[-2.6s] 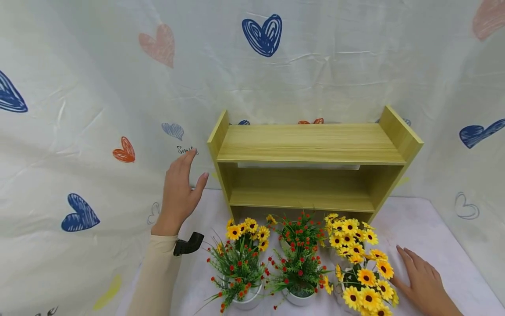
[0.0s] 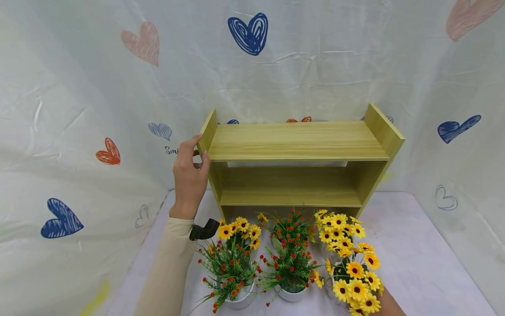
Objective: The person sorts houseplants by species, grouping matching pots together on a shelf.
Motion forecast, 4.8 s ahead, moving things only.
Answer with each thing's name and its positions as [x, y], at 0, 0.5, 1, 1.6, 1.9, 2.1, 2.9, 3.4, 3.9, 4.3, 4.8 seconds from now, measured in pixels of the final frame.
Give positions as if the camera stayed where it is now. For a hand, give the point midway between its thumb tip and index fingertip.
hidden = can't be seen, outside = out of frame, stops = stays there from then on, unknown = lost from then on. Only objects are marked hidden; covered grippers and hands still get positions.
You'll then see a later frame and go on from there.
yellow sunflowers in ribbed white pot with twine: hidden hidden [354, 287] [366, 233] [370, 187] [368, 153] [347, 110] [349, 107] [356, 108] stops

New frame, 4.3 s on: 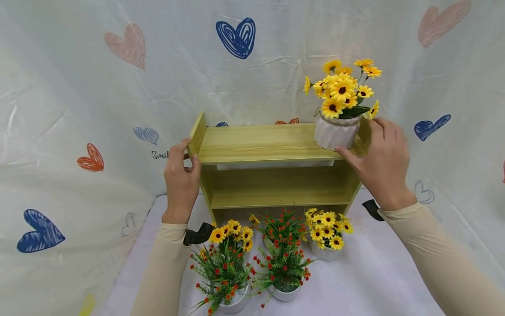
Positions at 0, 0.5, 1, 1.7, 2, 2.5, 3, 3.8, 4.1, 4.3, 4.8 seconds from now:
yellow sunflowers in ribbed white pot: [326, 234] [326, 234] [326, 234] [326, 234] [326, 234] [326, 234] [327, 233] [331, 238] [336, 239] [341, 241] [347, 237]
right hand: [354, 136] [355, 202] [356, 239] [344, 252] [340, 251] [334, 247] [329, 244] [335, 250] [340, 250] [339, 247] [345, 236]

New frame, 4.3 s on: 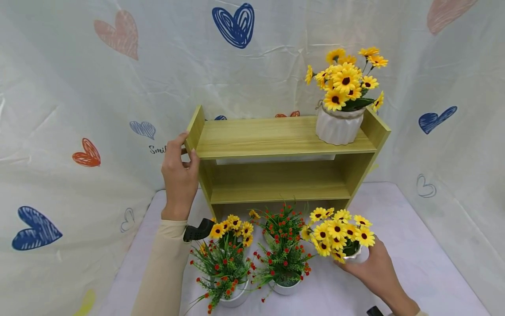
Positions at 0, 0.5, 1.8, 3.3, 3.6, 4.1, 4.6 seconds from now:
yellow sunflowers in ribbed white pot: [342, 238] [350, 234] [283, 137] [284, 103] stops
right hand: [340, 243] [346, 233] [294, 144] [288, 118] [290, 125] [309, 161] [329, 215]

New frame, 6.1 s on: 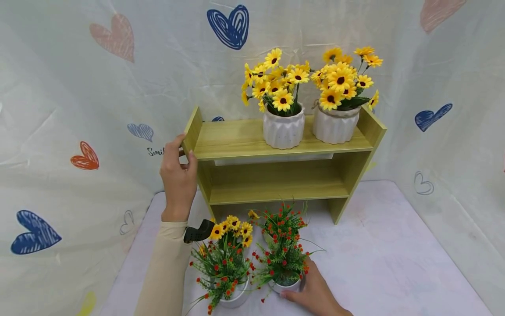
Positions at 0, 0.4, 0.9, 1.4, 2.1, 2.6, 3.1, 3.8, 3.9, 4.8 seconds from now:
red-flowered plant in round white pot: [285, 267] [286, 268] [308, 267] [342, 231] [327, 182] [321, 175] stops
right hand: [286, 274] [285, 276] [307, 273] [336, 238] [324, 193] [321, 183] [322, 181] [333, 204] [333, 213] [293, 243]

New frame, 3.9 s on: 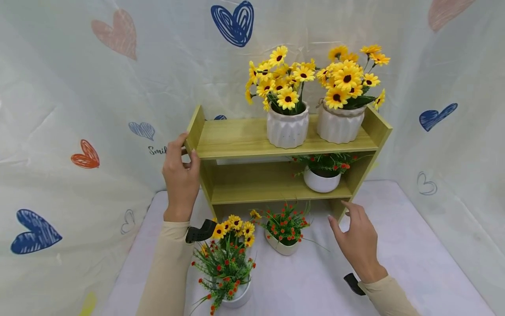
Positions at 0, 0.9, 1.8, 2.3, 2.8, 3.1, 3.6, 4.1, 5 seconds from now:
red-flowered plant in cream pot: [285, 232] [285, 232] [289, 239] [300, 239] [292, 204] [280, 187] [278, 178] stops
right hand: [336, 213] [295, 243] [292, 247] [301, 248] [293, 214] [283, 197] [279, 185] [278, 181] [261, 259]

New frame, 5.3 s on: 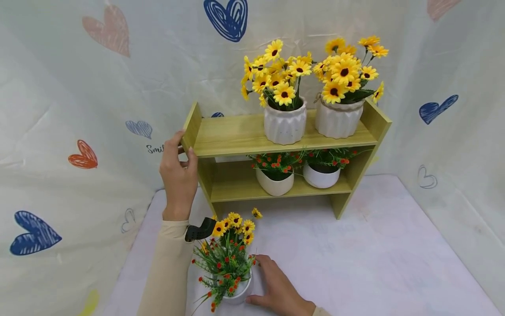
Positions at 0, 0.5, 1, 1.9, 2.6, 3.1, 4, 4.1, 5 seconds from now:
grassy red-flowered plant in white pot: [229, 272] [229, 273] [231, 277] [265, 286] [272, 229] [246, 198] [229, 183] [226, 181] [226, 176]
right hand: [244, 280] [230, 280] [229, 284] [265, 287] [271, 238] [247, 210] [232, 192] [230, 190] [223, 183]

